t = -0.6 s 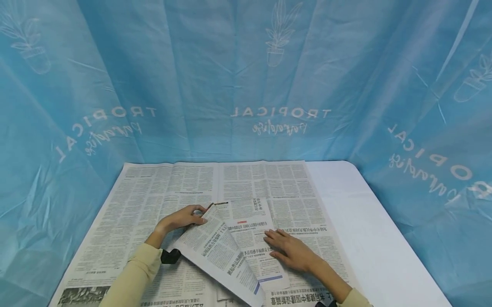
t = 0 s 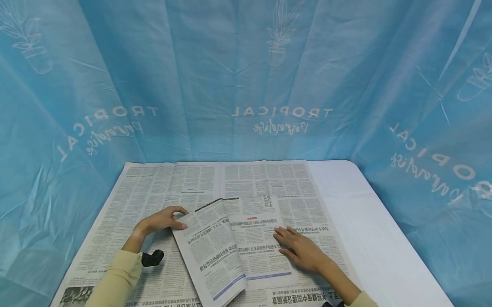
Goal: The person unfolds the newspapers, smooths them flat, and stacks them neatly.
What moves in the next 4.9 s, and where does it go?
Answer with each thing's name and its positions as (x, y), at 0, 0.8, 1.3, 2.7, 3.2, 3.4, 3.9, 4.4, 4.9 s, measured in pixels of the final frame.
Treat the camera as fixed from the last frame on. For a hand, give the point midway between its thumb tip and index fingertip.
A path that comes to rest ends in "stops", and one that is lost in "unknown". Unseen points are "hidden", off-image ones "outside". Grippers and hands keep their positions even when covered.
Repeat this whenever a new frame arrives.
left hand: (189, 220) (182, 208) (181, 205) (182, 226) (184, 226) (186, 225) (185, 224) (184, 229) (172, 216)
right hand: (277, 243) (287, 248) (287, 247) (288, 228) (287, 228) (285, 225) (282, 222) (283, 226) (291, 215)

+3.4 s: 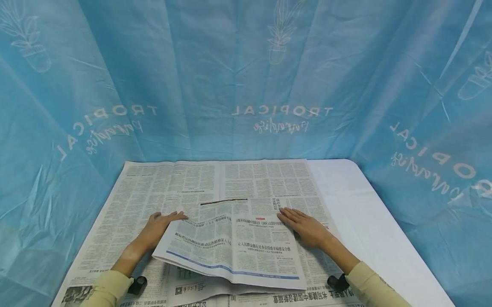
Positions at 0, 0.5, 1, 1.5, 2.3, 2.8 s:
newspaper with red masthead: (232, 244) (232, 243) (233, 245) (233, 243) (233, 230) (232, 225)
left hand: (187, 224) (186, 223) (185, 228) (173, 216) (180, 217) (180, 214)
right hand: (286, 224) (283, 221) (284, 225) (292, 214) (286, 211) (284, 211)

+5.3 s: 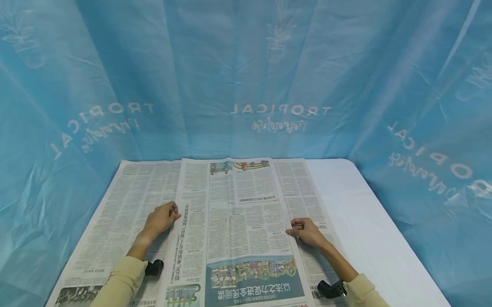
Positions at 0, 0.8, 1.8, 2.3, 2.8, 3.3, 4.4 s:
left hand: (179, 215) (233, 200) (275, 204) (282, 204) (277, 202) (275, 204) (252, 202)
right hand: (289, 229) (290, 233) (287, 233) (287, 233) (289, 229) (289, 218) (287, 217)

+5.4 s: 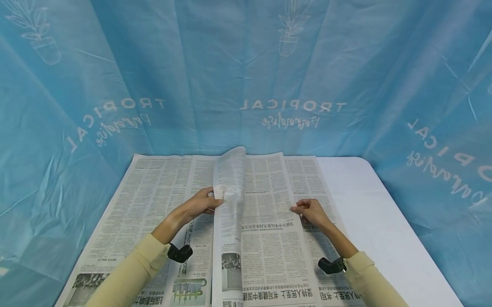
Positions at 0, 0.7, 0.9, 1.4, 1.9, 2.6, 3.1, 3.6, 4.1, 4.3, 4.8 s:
newspaper with red masthead: (241, 221) (241, 221) (241, 222) (242, 222) (241, 222) (240, 222) (239, 222) (237, 222) (235, 222) (234, 222) (230, 221)
left hand: (221, 194) (209, 208) (206, 210) (193, 214) (188, 217) (178, 217) (173, 215) (169, 219) (160, 219) (157, 217) (147, 217)
right hand: (294, 209) (295, 210) (296, 210) (299, 212) (299, 212) (306, 214) (311, 213) (314, 214) (319, 214) stops

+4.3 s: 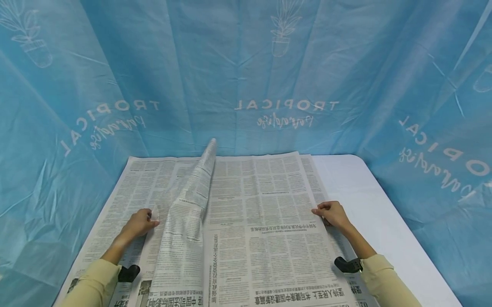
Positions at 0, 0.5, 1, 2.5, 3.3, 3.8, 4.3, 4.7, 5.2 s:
newspaper with red masthead: (231, 222) (227, 221) (222, 221) stops
left hand: (154, 219) (143, 219) (130, 219) (101, 210) (105, 215) (103, 198) (104, 209) (105, 215) (104, 217)
right hand: (316, 211) (318, 211) (322, 211) (335, 211) stops

